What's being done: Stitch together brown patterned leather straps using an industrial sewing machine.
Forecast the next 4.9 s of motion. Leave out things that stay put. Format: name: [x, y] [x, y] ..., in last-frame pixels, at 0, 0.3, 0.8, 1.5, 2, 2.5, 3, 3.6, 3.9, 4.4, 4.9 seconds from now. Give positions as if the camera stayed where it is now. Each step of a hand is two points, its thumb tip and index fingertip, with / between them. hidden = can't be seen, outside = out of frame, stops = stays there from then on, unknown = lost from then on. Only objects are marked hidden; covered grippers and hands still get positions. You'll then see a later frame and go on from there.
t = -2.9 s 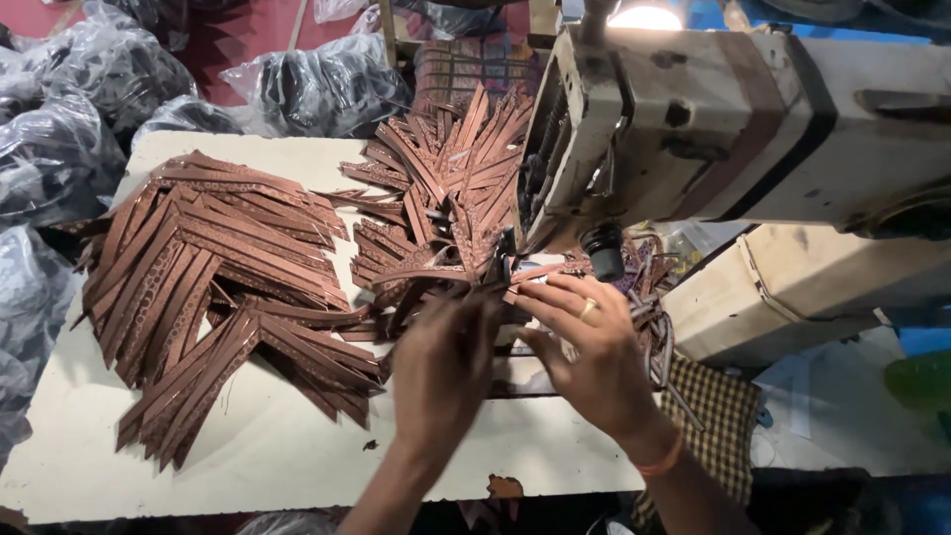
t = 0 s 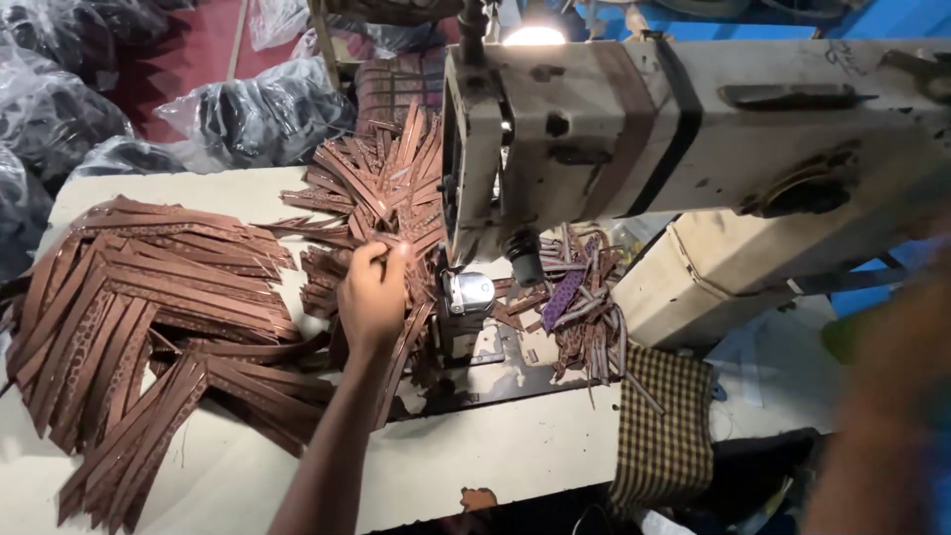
brown V-shaped leather strap: [199, 358] [199, 358] [199, 358] [193, 364] [265, 411] [459, 427] [454, 398] [447, 399] [481, 434] [483, 445] [486, 443]
thin leather strip: hidden [565, 359] [521, 426] [485, 427] [478, 427] [479, 419] [467, 412] [469, 423] [488, 399] [494, 408] [494, 409]
left hand: [401, 249]/[390, 255] [406, 397]/[411, 388] [522, 444]/[511, 395] [217, 381]/[184, 368] [278, 430]/[304, 408] [472, 426]/[483, 413] [455, 401]/[462, 390] [450, 400]/[452, 381] [484, 432]/[494, 412] [493, 449]/[494, 427] [492, 452]/[492, 426]
right hand: [930, 252]/[915, 226] [568, 364]/[553, 358] [530, 422]/[524, 400] [490, 443]/[475, 437] [485, 439]/[473, 429] [488, 440]/[463, 418] [494, 483]/[481, 471] [514, 495]/[482, 471] [499, 416]/[492, 397] [491, 404]/[487, 397] [495, 401]/[498, 366]

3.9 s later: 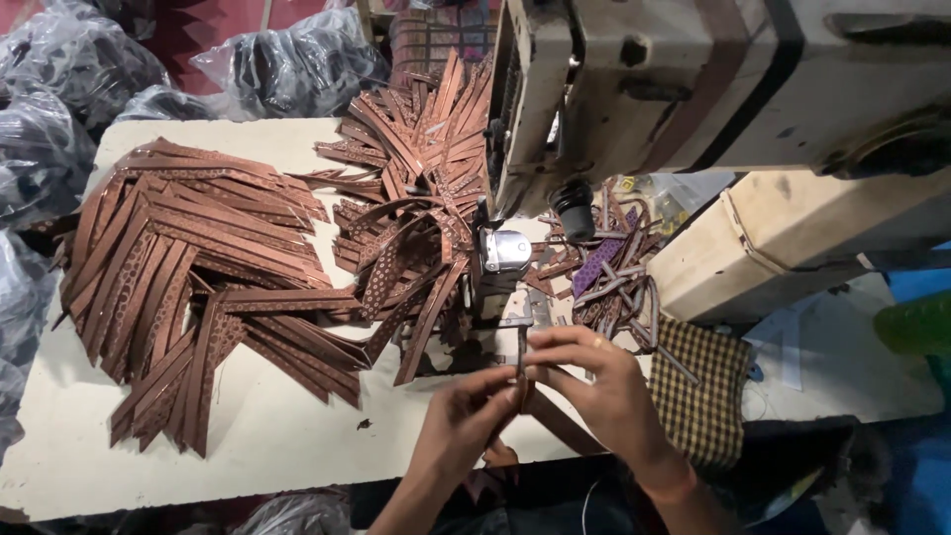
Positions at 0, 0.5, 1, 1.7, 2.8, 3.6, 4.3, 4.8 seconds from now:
brown V-shaped leather strap: [520, 389] [522, 401] [524, 401] [526, 398] [490, 266] [487, 263] [477, 260] [475, 257]
thin leather strip: [522, 363] [527, 373] [526, 374] [524, 365] [488, 312] [493, 319] [481, 316] [484, 315]
left hand: [516, 396]/[526, 377] [524, 413]/[525, 393] [523, 416]/[523, 392] [526, 407]/[519, 406] [493, 278]/[470, 270] [500, 283]/[484, 274] [491, 274]/[481, 263] [487, 272]/[476, 265]
right hand: [532, 379]/[526, 360] [525, 368]/[521, 361] [529, 365]/[533, 331] [522, 349]/[527, 316] [497, 316]/[494, 264] [519, 330]/[492, 269] [496, 306]/[496, 266] [499, 302]/[498, 264]

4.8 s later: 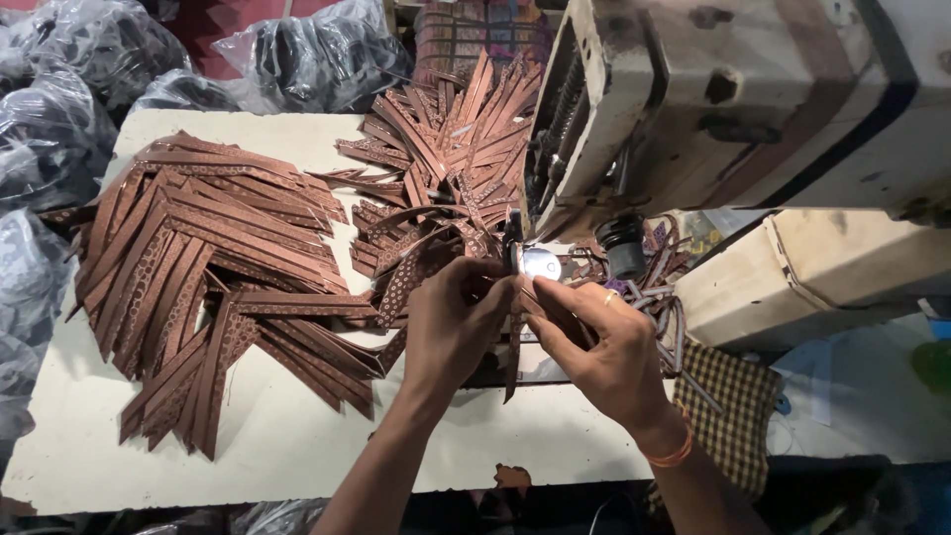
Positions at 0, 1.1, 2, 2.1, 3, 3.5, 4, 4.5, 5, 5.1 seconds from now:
brown V-shaped leather strap: [519, 284] [520, 281] [516, 277] [513, 277] [512, 264] [515, 261] [531, 302] [512, 275] stops
thin leather strip: [514, 334] [520, 332] [550, 273] [552, 256] [523, 315] [526, 314] [541, 319] [551, 277] stops
left hand: [519, 287]/[506, 278] [512, 298]/[511, 273] [506, 306]/[517, 272] [503, 300]/[515, 274] [516, 292]/[508, 245] [520, 297]/[510, 245] [519, 341]/[532, 291] [512, 244]/[504, 241] [514, 241]/[471, 283] [511, 244]/[475, 277]
right hand: [532, 321]/[533, 281] [538, 321]/[536, 283] [547, 281]/[544, 282] [559, 273]/[559, 268] [540, 291]/[525, 277] [545, 292]/[529, 271] [552, 344]/[554, 315] [565, 347]/[553, 307] [553, 350]/[542, 309] [554, 351]/[543, 309]

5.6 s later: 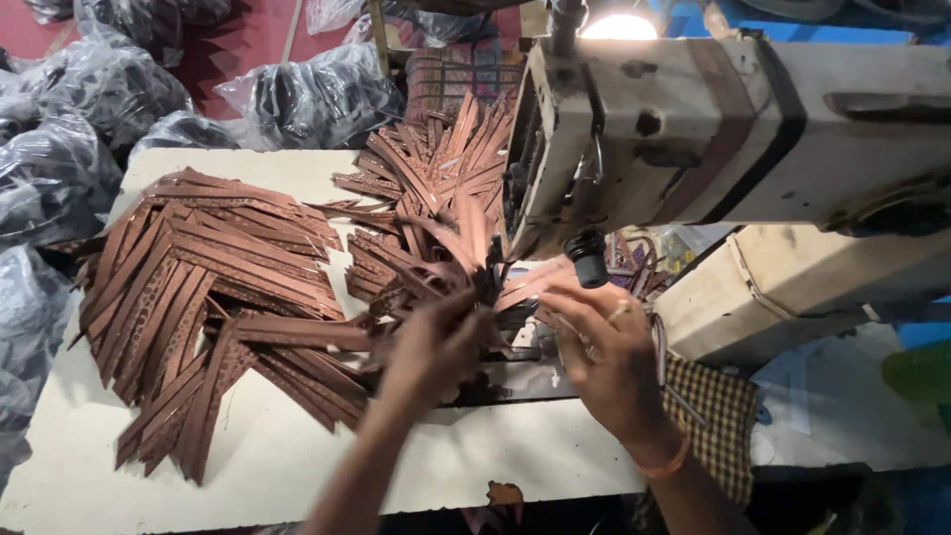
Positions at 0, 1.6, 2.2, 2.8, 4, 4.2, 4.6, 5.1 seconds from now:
brown V-shaped leather strap: [478, 279] [497, 271] [484, 250] [471, 267] stops
thin leather strip: [528, 288] [529, 275] [494, 266] [484, 269] stops
brown V-shaped leather strap: [235, 328] [235, 328] [235, 328] [235, 328] [226, 335] [421, 389] [520, 402] [524, 403]
thin leather strip: hidden hidden hidden [555, 389] [523, 400] [531, 402] [525, 398] [526, 394]
left hand: [486, 315]/[487, 298] [499, 283]/[508, 278] [471, 244]/[467, 243] [437, 397]/[426, 371] [248, 358]/[239, 349] [415, 394]/[434, 384] [519, 410]/[520, 389] [525, 407]/[531, 395]

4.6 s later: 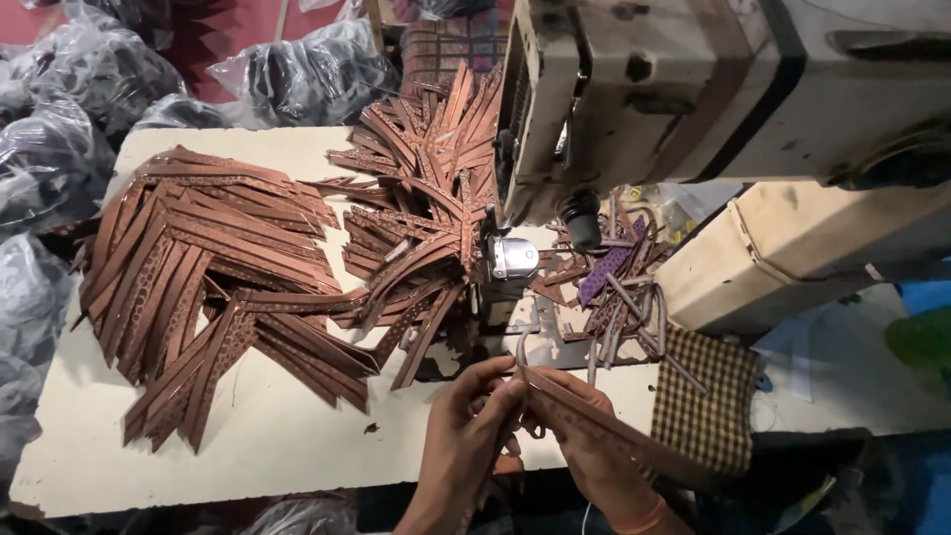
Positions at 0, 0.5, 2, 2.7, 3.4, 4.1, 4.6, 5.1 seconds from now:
brown V-shaped leather strap: [519, 377] [522, 378] [539, 412] [540, 418] [545, 411] [538, 406] [524, 364] [498, 269]
thin leather strip: [525, 374] [525, 371] [541, 376] [541, 387] [543, 382] [539, 372] [516, 392] [494, 333]
left hand: [517, 386]/[519, 366] [523, 383]/[530, 372] [545, 416]/[543, 402] [541, 419]/[544, 418] [537, 411]/[536, 418] [537, 417]/[532, 413] [524, 371]/[519, 363] [510, 280]/[500, 268]
right hand: [535, 400]/[515, 377] [542, 406]/[519, 386] [541, 376]/[534, 364] [538, 377]/[538, 359] [538, 363]/[541, 334] [539, 354]/[544, 325] [529, 427]/[525, 363] [518, 314]/[504, 267]

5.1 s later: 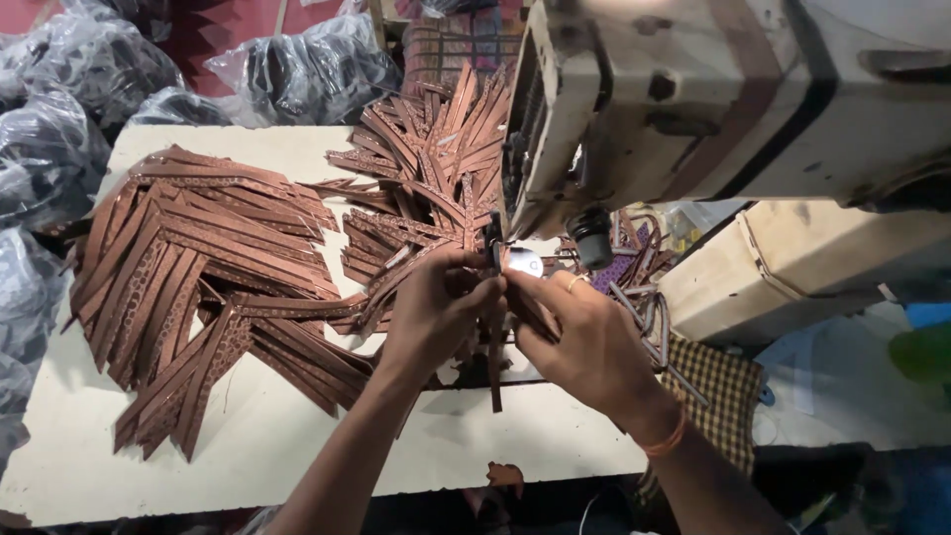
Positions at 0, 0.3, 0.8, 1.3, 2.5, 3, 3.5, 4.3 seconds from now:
brown V-shaped leather strap: [499, 279] [502, 279] [500, 280] [501, 282] [494, 264] [484, 269] [469, 262] [491, 280]
thin leather strip: [495, 345] [500, 335] [501, 333] [503, 336] [510, 317] [509, 287] [520, 258] [513, 264]
left hand: [512, 290]/[501, 277] [509, 286]/[493, 275] [502, 289]/[488, 279] [505, 287]/[491, 278] [506, 291]/[492, 247] [505, 302]/[487, 254] [463, 253]/[454, 257] [502, 317]/[513, 285]
right hand: [520, 326]/[506, 277] [511, 320]/[504, 271] [512, 316]/[504, 273] [513, 320]/[509, 276] [518, 284]/[503, 265] [525, 294]/[513, 265] [523, 313]/[505, 286] [549, 315]/[517, 274]

